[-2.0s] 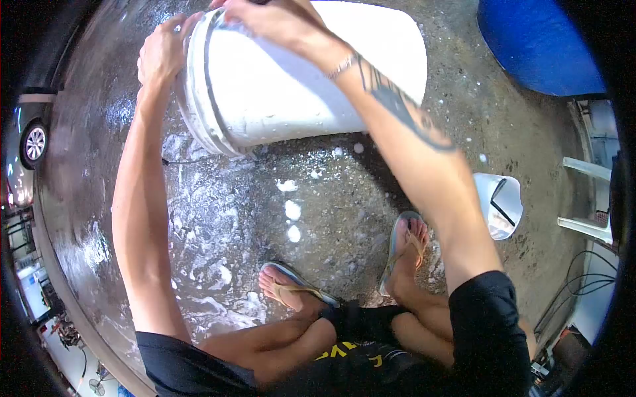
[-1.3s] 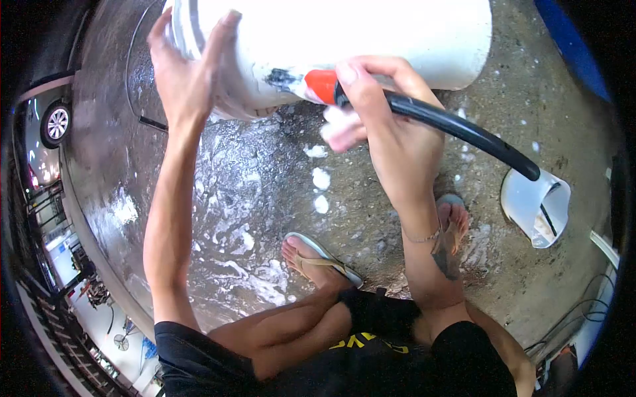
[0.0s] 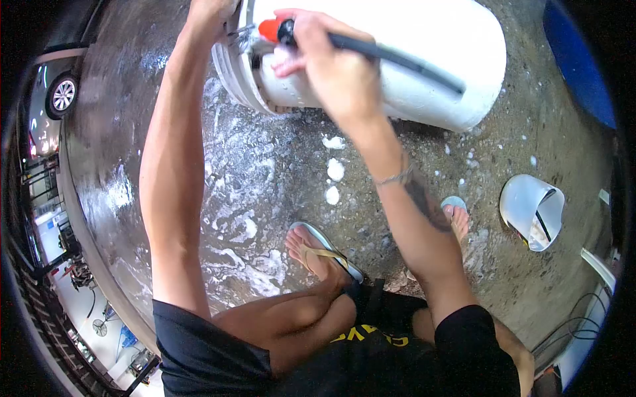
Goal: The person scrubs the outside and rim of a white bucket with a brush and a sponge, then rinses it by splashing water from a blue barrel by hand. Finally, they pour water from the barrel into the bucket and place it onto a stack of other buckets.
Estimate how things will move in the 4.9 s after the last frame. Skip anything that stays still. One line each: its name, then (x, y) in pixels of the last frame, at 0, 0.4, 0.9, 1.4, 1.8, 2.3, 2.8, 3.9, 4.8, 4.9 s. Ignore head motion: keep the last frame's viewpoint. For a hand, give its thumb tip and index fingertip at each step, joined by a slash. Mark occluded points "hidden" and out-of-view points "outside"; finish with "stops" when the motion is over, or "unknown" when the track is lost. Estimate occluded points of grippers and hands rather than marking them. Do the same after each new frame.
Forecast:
large white plastic bucket: (366, 52) (365, 57) (361, 51) (349, 52) (343, 43) (351, 45) (363, 47) (366, 32) stops
black-handled brush with orange collar: (348, 44) (348, 65) (352, 8) outside (272, 155) (299, 153) (328, 138) outside outside outside
right hand: (299, 17)/(279, 22) (294, 32)/(278, 25) outside outside (256, 134)/(256, 120) (284, 130)/(279, 119) (302, 107)/(293, 100) outside outside outside

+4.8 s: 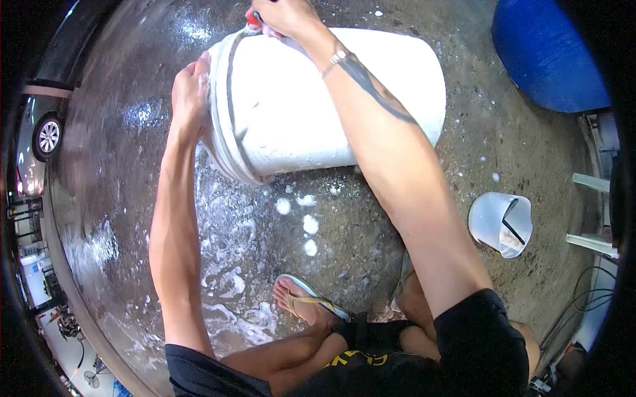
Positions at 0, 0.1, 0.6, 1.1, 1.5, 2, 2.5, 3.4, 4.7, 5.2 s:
black-handled brush with orange collar: (257, 16) (257, 8) (260, 13) (250, 19) (265, 4) (414, 15) (501, 233) (513, 229) (286, 58) (305, 20)
left hand: (208, 51)/(204, 63) (207, 51)/(205, 63) (203, 58)/(209, 69) (202, 56)/(207, 66) (205, 50)/(206, 62) (205, 42)/(210, 56) (246, 71)/(202, 67) (218, 59)/(208, 60) (223, 24)/(216, 32) (225, 18)/(219, 29)
right hand: (257, 2)/(258, 15) outside/(274, 3) (261, 6)/(261, 21) (251, 4)/(252, 20) (261, 8)/(274, 15) (421, 37)/(424, 41) (493, 237)/(491, 236) (492, 235)/(491, 236) (253, 48)/(244, 39) (271, 21)/(269, 23)

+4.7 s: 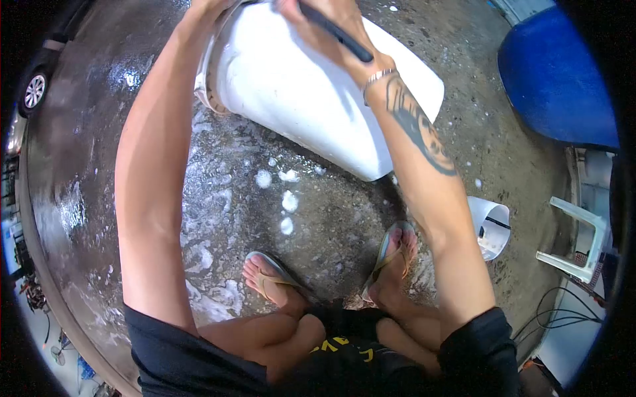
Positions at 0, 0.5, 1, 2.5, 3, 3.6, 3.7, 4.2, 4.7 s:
large white plastic bucket: (318, 81) (321, 74) (315, 73) (333, 58) (335, 53) (333, 59) (332, 58) (325, 64) (321, 67)
black-handled brush with orange collar: (318, 18) outside outside (317, 16) outside outside (290, 45) outside outside
left hand: outside outside outside (224, 4)/(217, 22) outside/(214, 25) (215, 13)/(215, 35) (212, 11)/(212, 31) (212, 21)/(212, 46) (216, 23)/(213, 42)
right hand: outside outside outside (289, 1)/outside outside outside (250, 25)/(250, 25) outside outside

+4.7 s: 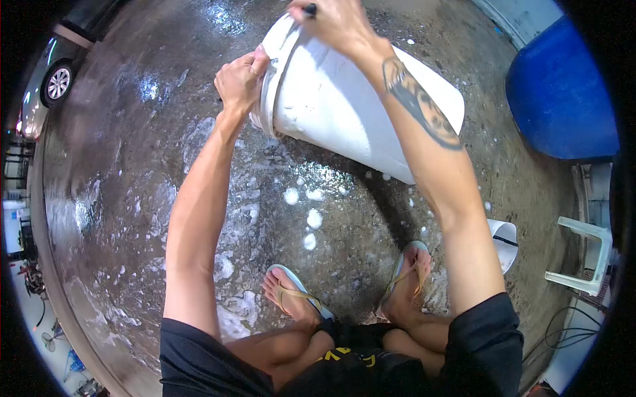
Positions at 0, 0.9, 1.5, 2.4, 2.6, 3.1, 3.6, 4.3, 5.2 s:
large white plastic bucket: (353, 97) (365, 90) (363, 90) (366, 95) (366, 97) (361, 107) (364, 111) (365, 106) (361, 104)
black-handled brush with orange collar: (308, 12) (340, 60) (367, 22) (340, 92) (342, 84) (310, 100) (336, 110) (357, 110) (327, 150)
left hand: (266, 49)/(260, 65) (269, 35)/(261, 50) (265, 44)/(258, 62) (270, 37)/(262, 53) (266, 38)/(258, 56) (262, 43)/(254, 61) (263, 46)/(256, 58) (272, 39)/(263, 52) (270, 42)/(265, 45)
right hand: (301, 8)/(301, 12) (303, 48)/(296, 58) (339, 11)/(330, 16) (317, 69)/(302, 70) (312, 74)/(298, 83) (294, 93)/(291, 109) (311, 75)/(299, 78) (333, 69)/(312, 70) (304, 120)/(293, 125)

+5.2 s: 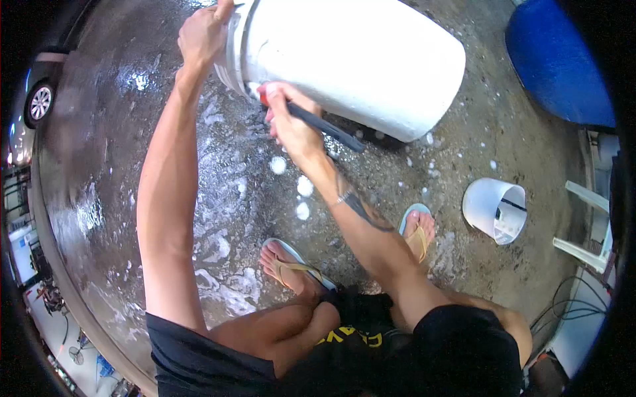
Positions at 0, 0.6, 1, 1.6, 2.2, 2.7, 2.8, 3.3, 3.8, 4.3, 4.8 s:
large white plastic bucket: (340, 58) (346, 50) (349, 41) (348, 35) (350, 42) (342, 40) (340, 39) (341, 46) (339, 55) stops
black-handled brush with orange collar: (301, 113) (324, 75) (313, 73) outside (504, 223) (496, 208) (500, 219) (497, 113) (337, 25) outside (326, 53)
left hand: (225, 9)/(222, 13) outside/(225, 10) outside (287, 71)/(252, 54) (265, 4)/(244, 1) outside outside outside outside/(232, 2) outside outside
right hand: (270, 84)/(260, 91) (279, 35)/(268, 35) (287, 23)/(275, 26) outside (500, 228)/(500, 226) (485, 225)/(482, 221) (487, 226)/(484, 225) (483, 133)/(464, 95) outside outside (284, 24)/(285, 14)

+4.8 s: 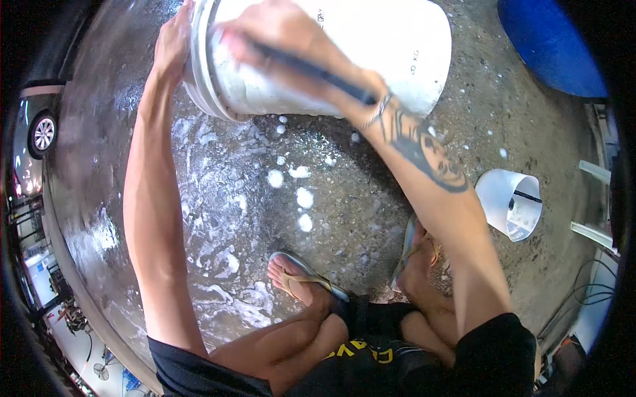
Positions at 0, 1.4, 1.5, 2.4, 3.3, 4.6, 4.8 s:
black-handled brush with orange collar: (288, 62) outside outside (270, 57) (270, 118) (286, 128) (287, 126)
left hand: (189, 5)/(200, 8) (189, 2)/(205, 11) (190, 2)/(202, 12) (190, 4)/(208, 2) (191, 0)/(209, 5) outside outside
right hand: (236, 40)/(237, 29) outside outside (231, 26)/(228, 28) (229, 96)/(228, 102) (239, 102)/(232, 109) (251, 96)/(238, 99)

